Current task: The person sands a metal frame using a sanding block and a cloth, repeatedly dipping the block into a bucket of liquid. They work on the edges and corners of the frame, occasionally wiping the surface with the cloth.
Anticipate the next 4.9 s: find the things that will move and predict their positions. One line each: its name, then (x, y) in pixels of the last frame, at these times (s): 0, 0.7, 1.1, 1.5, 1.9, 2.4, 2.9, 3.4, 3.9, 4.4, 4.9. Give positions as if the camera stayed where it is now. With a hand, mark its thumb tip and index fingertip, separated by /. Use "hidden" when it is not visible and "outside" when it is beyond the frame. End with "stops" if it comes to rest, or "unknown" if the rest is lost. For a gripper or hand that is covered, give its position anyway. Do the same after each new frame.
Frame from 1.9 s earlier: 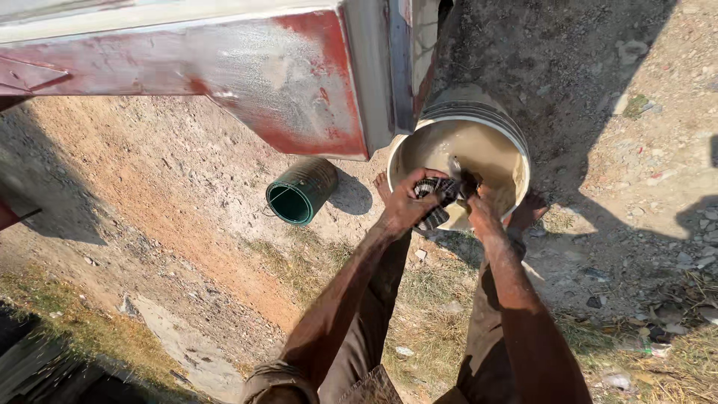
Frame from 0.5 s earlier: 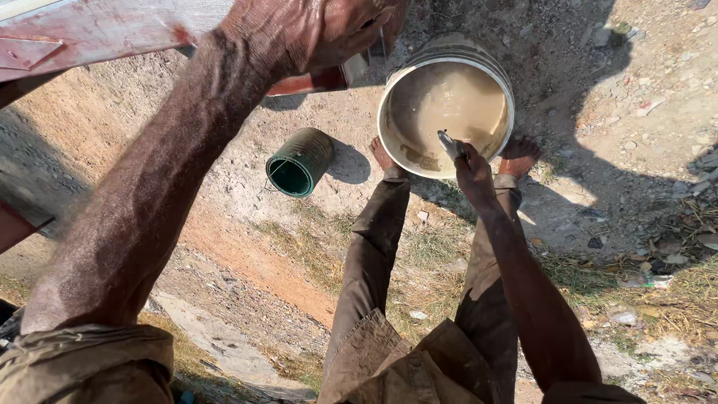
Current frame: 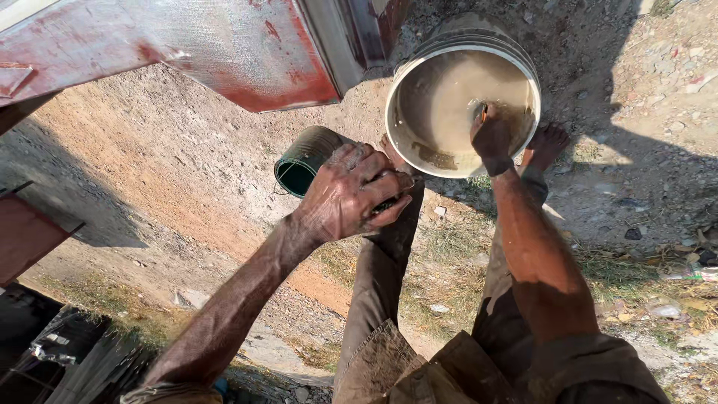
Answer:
black knitted cloth: (389, 200) (371, 212) (366, 159) (279, 55) (280, 69) (283, 46) (281, 46) (261, 42) (254, 42) (257, 39) (384, 16)
dark sandpaper sanding block: (480, 113) (457, 132) (379, 46) (381, 95) (388, 95) (394, 78) (391, 88) (329, 4) outside (379, 80) (482, 137)
left hand: (397, 203)/(400, 184) (390, 210)/(371, 183) (394, 144)/(371, 116) (304, 56)/(268, 42) (310, 59)/(274, 44) (312, 50)/(276, 35) (312, 52)/(275, 45) (305, 54)/(256, 37) (283, 50)/(241, 35) (288, 49)/(255, 32) (378, 72)/(371, 47)
right hand: (472, 98)/(478, 86) (438, 151)/(460, 108) (346, 106)/(370, 40) (375, 120)/(375, 79) (378, 115)/(373, 78) (384, 125)/(385, 79) (377, 130)/(376, 87) (321, 52)/outside (317, 38)/outside (350, 133)/(360, 73) (483, 169)/(486, 136)

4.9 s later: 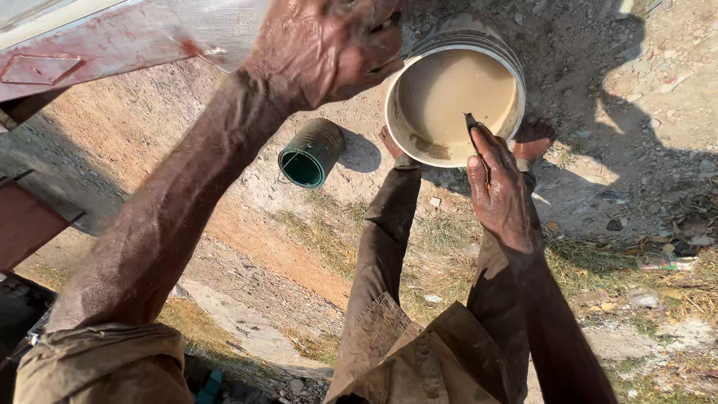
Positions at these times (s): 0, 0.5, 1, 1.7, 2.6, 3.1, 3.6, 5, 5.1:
black knitted cloth: (387, 20) (446, 167) (363, 151) (453, 117) (385, 114) (360, 21) (336, 4) (326, 5) (328, 6)
dark sandpaper sanding block: (472, 129) (464, 124) (457, 119) (486, 154) (381, 17) (374, 20) (384, 17) (372, 31) (342, 90)
left hand: (381, 70)/(375, 47) (461, 165)/(451, 156) (384, 158)/(365, 134) (478, 116)/(460, 101) (387, 132)/(385, 81) (345, 45)/(374, 2) (324, 21)/outside (311, 26)/outside (322, 29)/outside
right hand: (472, 157)/(475, 128) (477, 146)/(470, 129) (452, 117)/(453, 102) (483, 164)/(497, 139) (351, 89)/(385, 19) (353, 59)/outside (368, 51)/outside (349, 64)/outside (334, 92)/(367, 35)

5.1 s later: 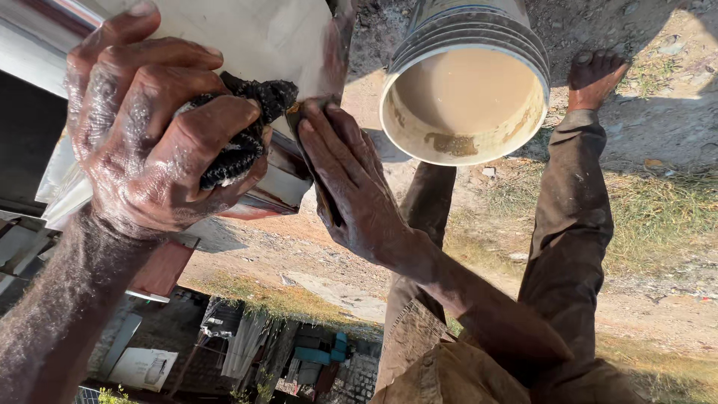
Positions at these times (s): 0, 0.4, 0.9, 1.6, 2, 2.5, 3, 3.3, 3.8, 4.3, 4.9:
black knitted cloth: (241, 129) (241, 127) (241, 126) (241, 125) (242, 125) (235, 125) (231, 126) (230, 127) (241, 111) (240, 109) (235, 115)
dark sandpaper sanding block: (314, 151) (318, 139) (330, 60) (318, 102) (310, 152) (336, 52) (317, 130) (321, 121) (326, 88) (325, 85) (299, 149)
left hand: (251, 142)/(242, 114) (255, 134)/(241, 107) (257, 130)/(245, 99) (232, 130)/(233, 101) (254, 147)/(239, 109) (253, 136)/(243, 102) (242, 133)/(236, 101) (236, 134)/(234, 105) (223, 126)/(219, 102) (222, 133)/(221, 106) (227, 140)/(220, 105)
right hand: (312, 148)/(314, 96) (305, 153)/(309, 93) (318, 90)/(326, 16) (310, 151)/(314, 75) (324, 140)/(316, 92) (319, 113)/(324, 26) (321, 124)/(320, 73) (318, 135)/(317, 72) (324, 124)/(310, 72) (314, 128)/(323, 59) (313, 140)/(303, 96)

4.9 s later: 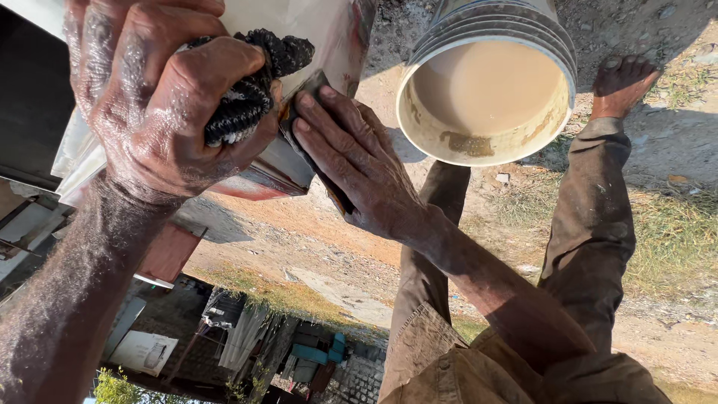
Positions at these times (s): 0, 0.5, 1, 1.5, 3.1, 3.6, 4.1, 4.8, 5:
black knitted cloth: (249, 90) (246, 84) (237, 85) (236, 87) (322, 59) (367, 46) (346, 28) (499, 110) (490, 106)
dark sandpaper sanding block: (312, 135) (357, 37) (351, 52) (350, 68) (573, 171) (583, 167) (569, 163) (523, 115) (508, 99)
left hand: (240, 116)/(235, 75) (223, 103)/(223, 69) (226, 92)/(227, 64) (235, 106)/(240, 76) (371, 36)/outside (431, 30)/outside (406, 17)/outside (512, 95)/(487, 84) (506, 97)/(491, 71)
right hand: (326, 128)/(319, 78) (350, 82)/(341, 9) (353, 78)/(344, 10) (353, 74)/(347, 15) (573, 196)/(561, 152) (583, 186)/(578, 153) (568, 180)/(565, 151) (496, 92)/(501, 77) (499, 104)/(499, 75)

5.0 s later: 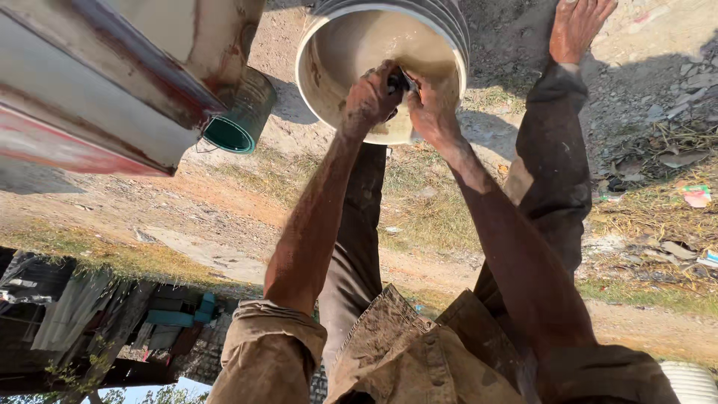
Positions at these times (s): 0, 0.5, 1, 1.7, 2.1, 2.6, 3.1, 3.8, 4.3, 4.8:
black knitted cloth: (394, 85) (367, 40) outside outside outside outside outside outside outside outside
dark sandpaper sanding block: (412, 83) (439, 146) (467, 117) outside outside outside outside outside outside outside
right hand: (404, 86)/(407, 56) (452, 168)/(446, 144) (472, 132)/(478, 125) outside outside outside outside outside outside outside

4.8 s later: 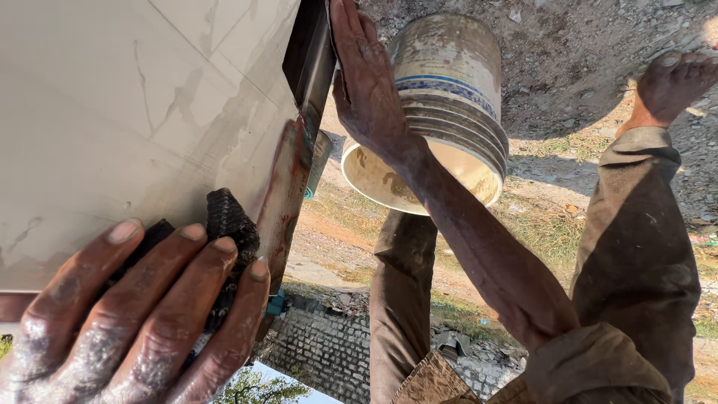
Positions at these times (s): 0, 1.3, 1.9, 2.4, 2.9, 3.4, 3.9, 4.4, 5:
black knitted cloth: (228, 238) (233, 245) (229, 239) (233, 239) (230, 240) (235, 179) (234, 285) (234, 402) (165, 308)
dark sandpaper sanding block: (333, 39) (380, 152) (313, 146) (316, 146) (315, 151) (358, 139) (457, 169) (436, 171) (273, 223)
left hand: (240, 297)/(259, 269) (242, 275)/(263, 258) (243, 277)/(256, 250) (243, 273)/(256, 247) (253, 277)/(263, 248) (245, 198)/(241, 166) (372, 103)/(385, 82) (270, 347)/(246, 373) (173, 297)/(168, 333)
right hand: (340, 69)/(332, 14) (381, 197)/(377, 156) (313, 169)/(301, 108) (314, 166)/(302, 117) (316, 157)/(303, 106) (369, 171)/(355, 119) (460, 187)/(453, 162) (426, 190)/(430, 147) (280, 238)/(252, 212)

